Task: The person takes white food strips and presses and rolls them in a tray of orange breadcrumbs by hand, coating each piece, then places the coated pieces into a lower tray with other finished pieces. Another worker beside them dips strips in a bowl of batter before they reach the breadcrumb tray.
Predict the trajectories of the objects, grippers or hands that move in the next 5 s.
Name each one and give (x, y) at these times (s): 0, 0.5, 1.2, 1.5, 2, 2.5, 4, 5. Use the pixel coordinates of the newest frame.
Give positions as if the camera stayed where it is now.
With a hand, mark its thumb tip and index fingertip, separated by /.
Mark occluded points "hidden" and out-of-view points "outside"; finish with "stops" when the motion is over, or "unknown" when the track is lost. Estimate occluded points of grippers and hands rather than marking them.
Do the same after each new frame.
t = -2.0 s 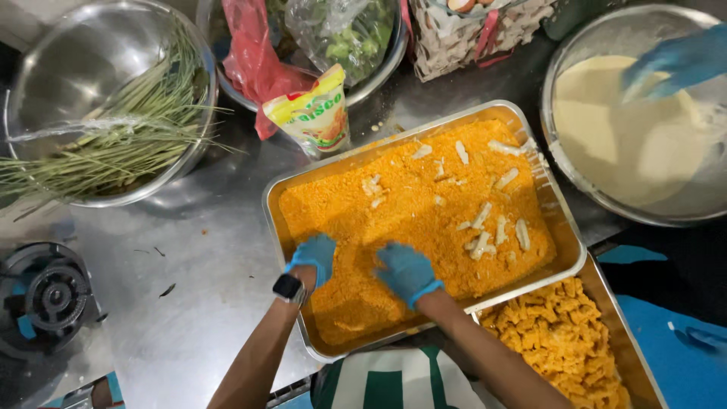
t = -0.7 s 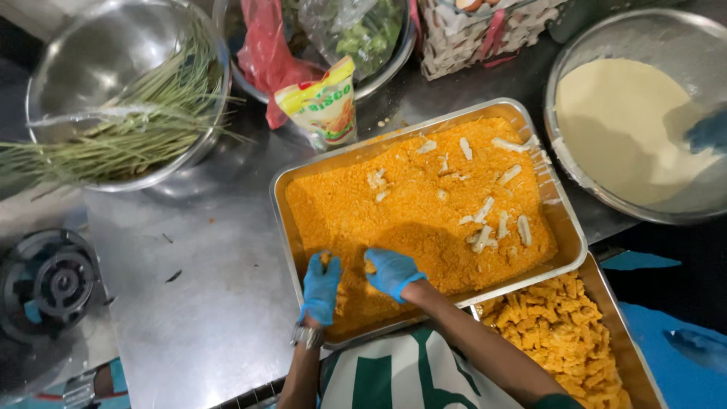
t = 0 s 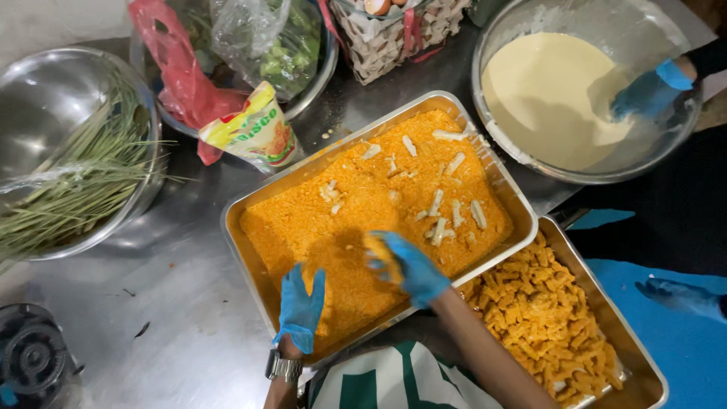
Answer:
handful of breaded strips: (382, 257) (575, 308) hidden hidden hidden hidden hidden hidden
handful of battered, crumbed strips: (333, 199) hidden hidden hidden (306, 262) (312, 268) (304, 241) (321, 240)
left hand: (327, 276)/(303, 263) (323, 202)/(305, 197) (331, 226)/(336, 218) (320, 252)/(323, 239) (316, 264)/(311, 250) (326, 269)/(317, 259) (307, 253)/(295, 240) (301, 236)/(304, 225)
right hand: (396, 243)/(377, 240) (578, 282)/(576, 282) (332, 226)/(347, 213) (325, 240)/(327, 227) (333, 266)/(339, 242) (333, 252)/(334, 235) (303, 243)/(309, 222) (324, 223)/(325, 219)

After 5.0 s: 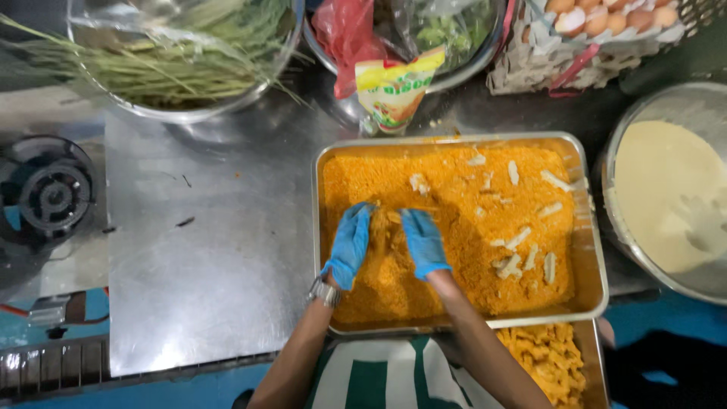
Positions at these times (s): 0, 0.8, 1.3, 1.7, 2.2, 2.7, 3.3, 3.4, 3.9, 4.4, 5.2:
handful of battered, crumbed strips: (387, 219) hidden hidden hidden (394, 238) (416, 243) (419, 207) (405, 204) (442, 254) (567, 390) hidden
left hand: (367, 206)/(372, 197) (380, 218)/(370, 211) (377, 209)/(378, 199) (380, 221)/(370, 203) (372, 229)/(379, 222) (368, 232)/(373, 223) (361, 218)/(368, 209) (361, 222)/(366, 211) (379, 210)/(360, 191) (443, 213)/(426, 185) (391, 236)/(393, 224)
right hand: (397, 205)/(395, 201) (391, 212)/(396, 199) (393, 209)/(401, 202) (386, 213)/(397, 195) (417, 231)/(400, 230) (426, 222)/(405, 223) (403, 200)/(417, 201) (393, 200)/(411, 196) (456, 234)/(437, 233) (600, 380)/(576, 364) (417, 247)/(416, 238)

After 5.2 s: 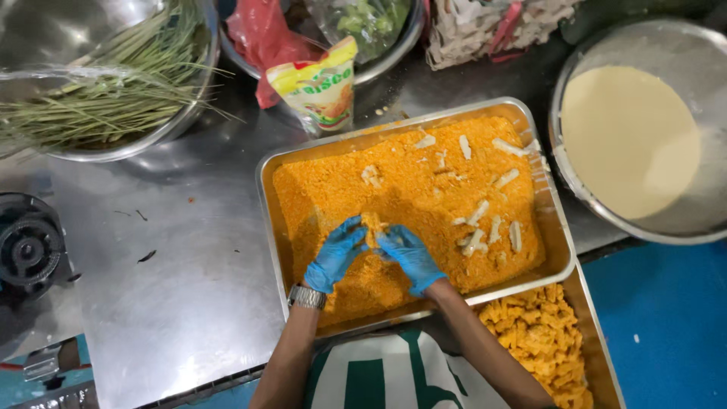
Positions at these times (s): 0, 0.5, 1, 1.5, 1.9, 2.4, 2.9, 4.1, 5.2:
small bunch of breaded strips: (373, 228) (364, 225) (363, 222) (363, 220) (362, 224) (361, 228) hidden (569, 364) hidden
left hand: (360, 232)/(362, 219) (354, 237)/(351, 223) (328, 228)/(317, 220) (336, 217)/(339, 203) (317, 216)/(328, 198) (318, 210)/(333, 194) (334, 214)/(329, 200) (369, 252)/(375, 226) (404, 269)/(385, 246)
right hand: (384, 239)/(384, 229) (389, 233)/(389, 225) (390, 221)/(396, 209) (354, 223)/(369, 199) (382, 215)/(387, 206) (363, 200)/(371, 196) (355, 239)/(362, 222) (590, 337)/(577, 339) (406, 270)/(417, 261)

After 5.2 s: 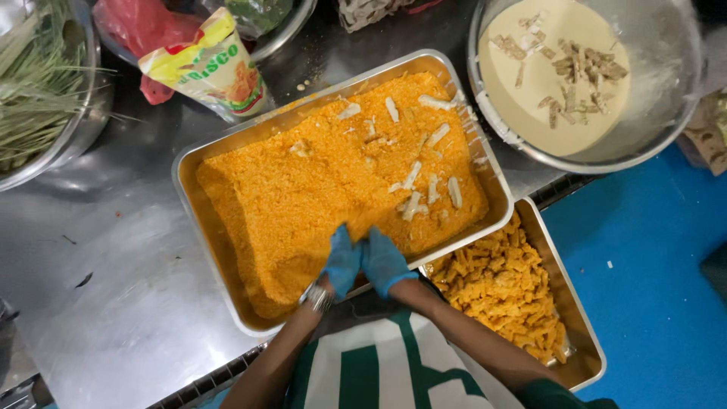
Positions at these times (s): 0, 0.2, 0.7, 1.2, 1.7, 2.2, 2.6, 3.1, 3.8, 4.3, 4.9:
cluster of battered strips: (412, 200) (412, 200) hidden hidden hidden (347, 212) (323, 208) (331, 211) (303, 221) (312, 215) (321, 209)
left hand: (363, 244)/(342, 224) (377, 231)/(363, 212) (385, 217)/(371, 207) (375, 231)/(366, 216) (359, 218)/(372, 218) (345, 228)/(337, 205) (328, 218)/(315, 205) (328, 228)/(321, 214) (280, 233)/(252, 225) (287, 227)/(270, 222) (313, 213)/(299, 203)
right hand: (361, 244)/(372, 234) (397, 227)/(404, 213) (427, 229)/(436, 226) (418, 217)/(426, 198) (395, 218)/(403, 209) (357, 215)/(357, 205) (334, 214)/(333, 198) (331, 213)/(346, 195) (328, 213)/(335, 202) (349, 210)/(360, 190) (325, 214)/(344, 189)

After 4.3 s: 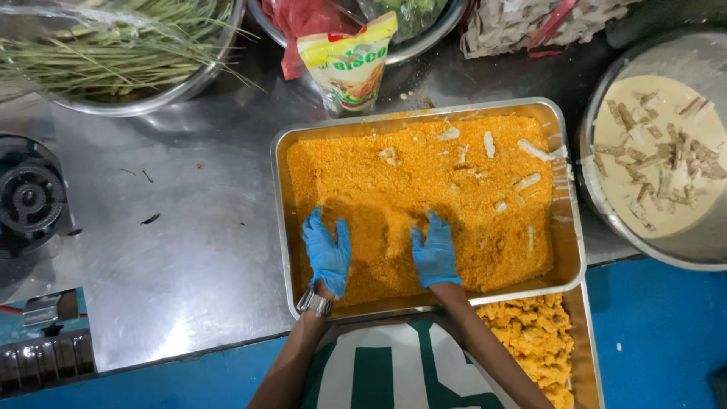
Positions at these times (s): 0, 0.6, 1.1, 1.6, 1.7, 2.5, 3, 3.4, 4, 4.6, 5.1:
cluster of battered strips: (370, 218) (380, 215) (392, 224) (403, 232) (406, 233) (379, 243) (407, 225) (493, 346) hidden hidden hidden
left hand: (345, 222)/(329, 212) (372, 216)/(358, 202) (353, 215)/(338, 205) (371, 220)/(365, 212) (362, 223)/(358, 213) (370, 234)/(362, 219) (326, 246)/(313, 225) (360, 238)/(339, 220) (376, 228)/(362, 220) (362, 242)/(355, 232) (327, 261)/(347, 240)
right hand: (408, 225)/(424, 209) (387, 222)/(408, 202) (391, 225)/(403, 210) (393, 242)/(405, 221) (412, 236)/(421, 217) (389, 226)/(380, 221) (407, 232)/(401, 215) (498, 345)/(496, 335) (523, 344)/(523, 351) (531, 326)/(541, 334) (560, 353)/(555, 345)

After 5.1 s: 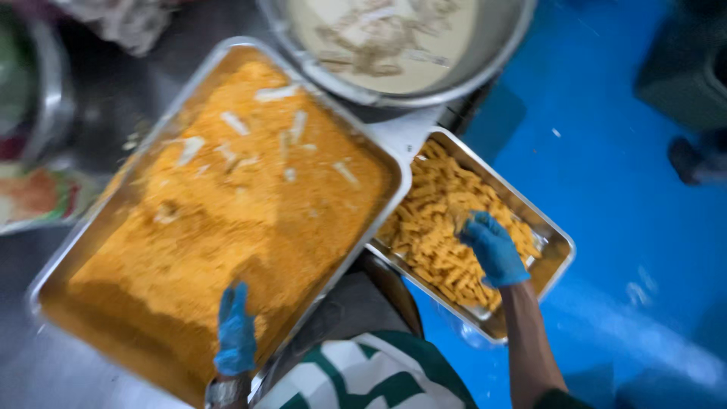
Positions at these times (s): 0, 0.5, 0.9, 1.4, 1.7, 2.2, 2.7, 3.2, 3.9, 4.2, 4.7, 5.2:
left hand: (248, 314)/(244, 285) (261, 291)/(242, 273) (223, 279)/(218, 271) (236, 271)/(230, 263) (252, 275)/(226, 260) (229, 279)/(229, 267) (230, 280)/(221, 262) (243, 284)/(232, 271) (210, 305)/(215, 284) (215, 311)/(215, 293) (217, 314)/(210, 304) (245, 293)/(224, 282)
right hand: (468, 221)/(463, 217) (284, 254)/(283, 221) (244, 276)/(230, 247) (243, 263)/(230, 235) (250, 266)/(245, 245) (253, 279)/(250, 251) (256, 266)/(252, 247) (249, 258)/(247, 248) (257, 283)/(246, 261) (247, 302)/(221, 291) (238, 292)/(226, 282) (255, 277)/(250, 256)

